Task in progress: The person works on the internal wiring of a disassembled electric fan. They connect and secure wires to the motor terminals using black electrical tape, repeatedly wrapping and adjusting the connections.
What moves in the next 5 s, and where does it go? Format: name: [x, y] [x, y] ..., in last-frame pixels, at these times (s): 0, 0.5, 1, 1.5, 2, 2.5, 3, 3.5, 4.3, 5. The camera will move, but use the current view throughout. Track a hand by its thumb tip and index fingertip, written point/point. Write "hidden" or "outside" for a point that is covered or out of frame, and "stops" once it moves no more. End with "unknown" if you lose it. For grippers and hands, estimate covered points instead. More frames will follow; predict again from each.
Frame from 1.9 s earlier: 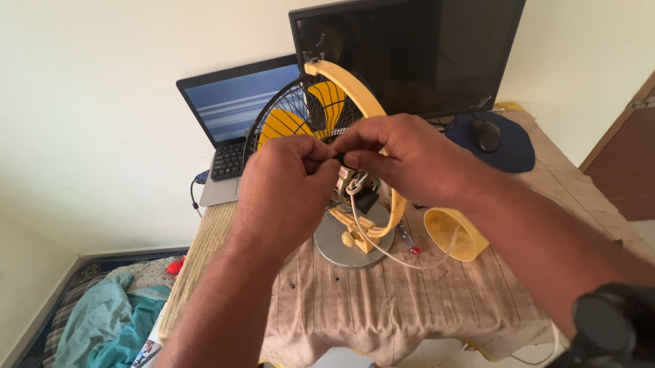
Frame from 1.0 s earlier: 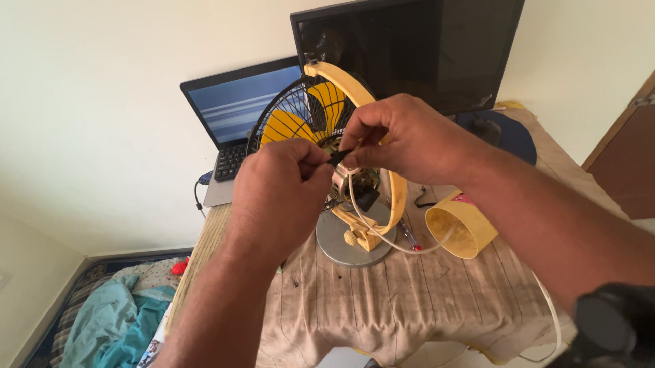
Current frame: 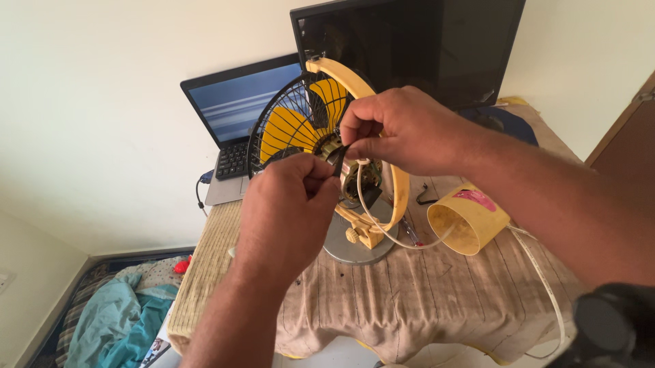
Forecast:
strip of black electrical tape: [339, 162] [344, 176] [336, 174] [338, 177] [339, 181] [343, 185] [344, 185] [343, 182] [346, 192] [341, 193]
left hand: [335, 183]/[329, 177] [334, 190]/[329, 190] [330, 196]/[324, 186] [331, 202]/[329, 203] [336, 205]/[331, 203] [343, 209]/[332, 206] [337, 207]/[330, 203] [342, 212]/[334, 207] [343, 223]/[336, 224] [329, 217]/[323, 217]
right hand: [346, 155]/[351, 144] [359, 182]/[349, 171] [348, 172]/[343, 163] [354, 172]/[351, 161] [344, 172]/[338, 166] [350, 172]/[353, 162] [359, 172]/[339, 172] [348, 162]/[351, 154] [359, 174]/[358, 164] [359, 177]/[344, 175]

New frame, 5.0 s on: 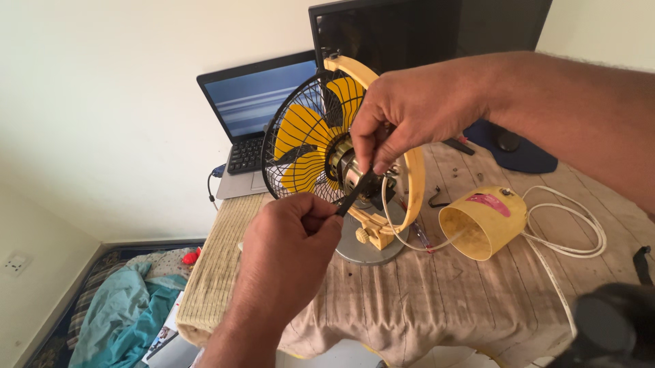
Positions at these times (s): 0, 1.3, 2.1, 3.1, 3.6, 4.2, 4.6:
strip of black electrical tape: [354, 194] [343, 212] [303, 137] [356, 117] [370, 82] [350, 79] [352, 86]
white power cord: [399, 237] [394, 268] [382, 238] [394, 239] [397, 231] [399, 237] [396, 240]
left hand: [341, 218]/[334, 218] [322, 217]/[337, 221] [282, 136]/[299, 141] [323, 107]/[352, 124] [380, 142]/[372, 132] [376, 134]/[378, 134] [378, 132]/[378, 128]
right hand: [373, 179]/[358, 177] [354, 214]/[349, 194] [364, 172]/[358, 150] [352, 133]/[351, 116] [370, 101]/[366, 106] [367, 87]/[373, 83] [356, 103]/[367, 88]

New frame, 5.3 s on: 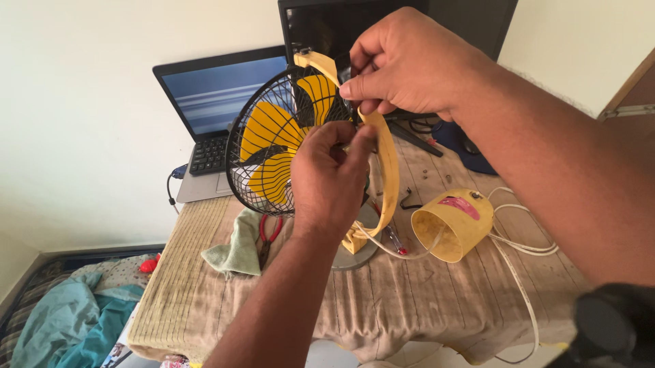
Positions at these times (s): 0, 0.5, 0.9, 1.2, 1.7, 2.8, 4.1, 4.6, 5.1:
strip of black electrical tape: [346, 86] [346, 98] [360, 114] [373, 109] [375, 107] [390, 101] [335, 120] [332, 119] [326, 121]
white power cord: [379, 245] [375, 247] [374, 239] [373, 237] [371, 241] [373, 240] [368, 239] stops
left hand: [370, 133]/[359, 140] [364, 139]/[364, 144] [357, 131]/[358, 137] [354, 129]/[355, 130] [348, 120]/[354, 130] [350, 116]/[358, 127] [315, 125]/[329, 125] [323, 136]/[311, 122] [334, 132]/[313, 133]
right hand: [345, 88]/[350, 79] [338, 104]/[331, 95] [387, 117]/[374, 114] [405, 108]/[386, 111] [381, 109]/[376, 100] [436, 74]/[424, 67] [353, 114]/[356, 107] [347, 111]/[348, 103] [335, 115]/[340, 120]

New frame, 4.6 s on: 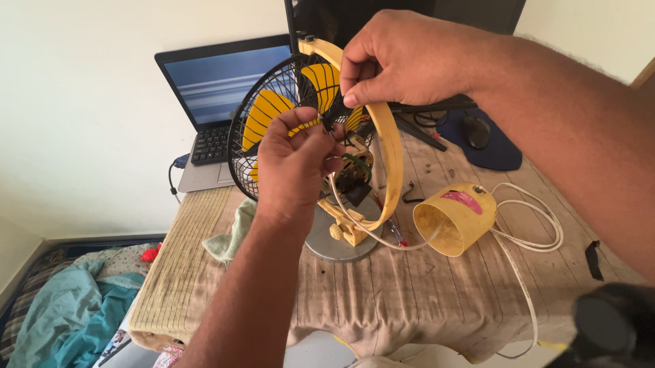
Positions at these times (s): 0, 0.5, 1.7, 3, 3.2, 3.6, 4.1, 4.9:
strip of black electrical tape: [336, 110] [330, 113] [326, 105] [328, 121] [331, 122] [327, 125] [327, 130] [332, 130]
left hand: [327, 129]/[314, 113] [338, 124]/[316, 125] [328, 123]/[321, 122] [325, 138]/[315, 133] [321, 135]/[319, 129] [319, 131]/[322, 137] stops
right hand: [351, 102]/[353, 94] [339, 107]/[345, 111] [332, 91]/[335, 97] [339, 110]/[333, 104] [342, 112]/[338, 105] [337, 119]/[336, 112] [336, 125]/[335, 119] [343, 124]/[340, 118]

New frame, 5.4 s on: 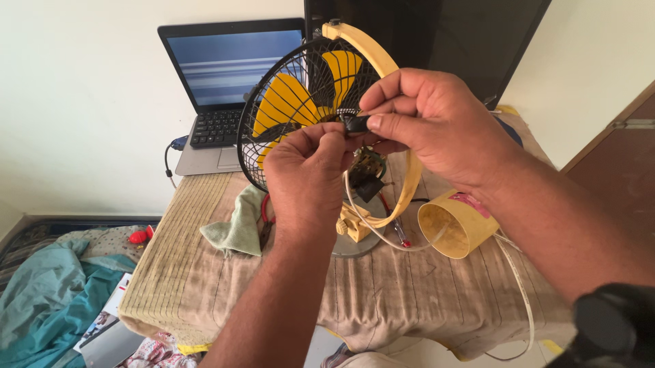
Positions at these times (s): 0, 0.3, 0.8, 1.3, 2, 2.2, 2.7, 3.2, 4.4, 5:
strip of black electrical tape: [356, 124] [362, 125] [356, 129] [354, 132] [352, 138] [352, 142] [354, 145] [357, 138] [365, 119] [363, 132]
left hand: [335, 126]/[345, 129] [346, 128]/[352, 133] [342, 129]/[346, 134] [337, 135]/[340, 138] [339, 136]/[345, 145] [336, 139]/[344, 149] [339, 147]/[337, 155] [341, 154]/[343, 160] [355, 124]/[359, 131] [350, 136]/[349, 146]
right hand: [373, 118]/[366, 110] [377, 118]/[370, 111] [371, 128]/[366, 114] [370, 133]/[366, 118] [365, 138]/[366, 125] [366, 143]/[365, 132] [366, 142]/[363, 131] [373, 129]/[374, 115] [377, 116]/[379, 100] [376, 130]/[376, 117]

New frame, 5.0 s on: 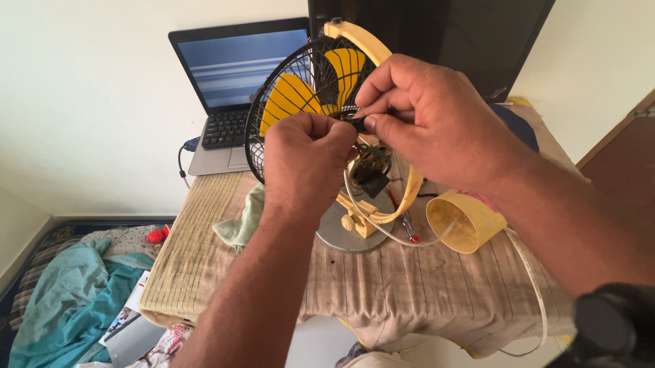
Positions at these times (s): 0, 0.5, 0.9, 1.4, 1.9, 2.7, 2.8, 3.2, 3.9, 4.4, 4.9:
strip of black electrical tape: [359, 124] [359, 120] [360, 118] [349, 110] [352, 105] [391, 51] [409, 61] [506, 127] [529, 148] [517, 146] [512, 183]
white power cord: [376, 227] [375, 229] [377, 228] [381, 231] [375, 225] [388, 269] stops
left hand: [347, 128]/[347, 138] [350, 137]/[348, 147] [345, 142]/[346, 153] [334, 125]/[340, 123] [341, 124]/[338, 119] [378, 126]/[355, 99] [420, 94]/[366, 62] [502, 133]/[494, 116] [517, 150]/[505, 144] [487, 147]/[486, 133] [505, 151]/[511, 135]
right hand: [372, 120]/[371, 108] [368, 107]/[374, 93] [367, 94]/[376, 79] [362, 95]/[360, 85] [365, 95]/[365, 85] [411, 26]/[413, 11] [437, 43]/[442, 33] [522, 131]/[523, 113] [546, 149]/[548, 143] [553, 162]/[549, 148] [612, 132]/[555, 126]

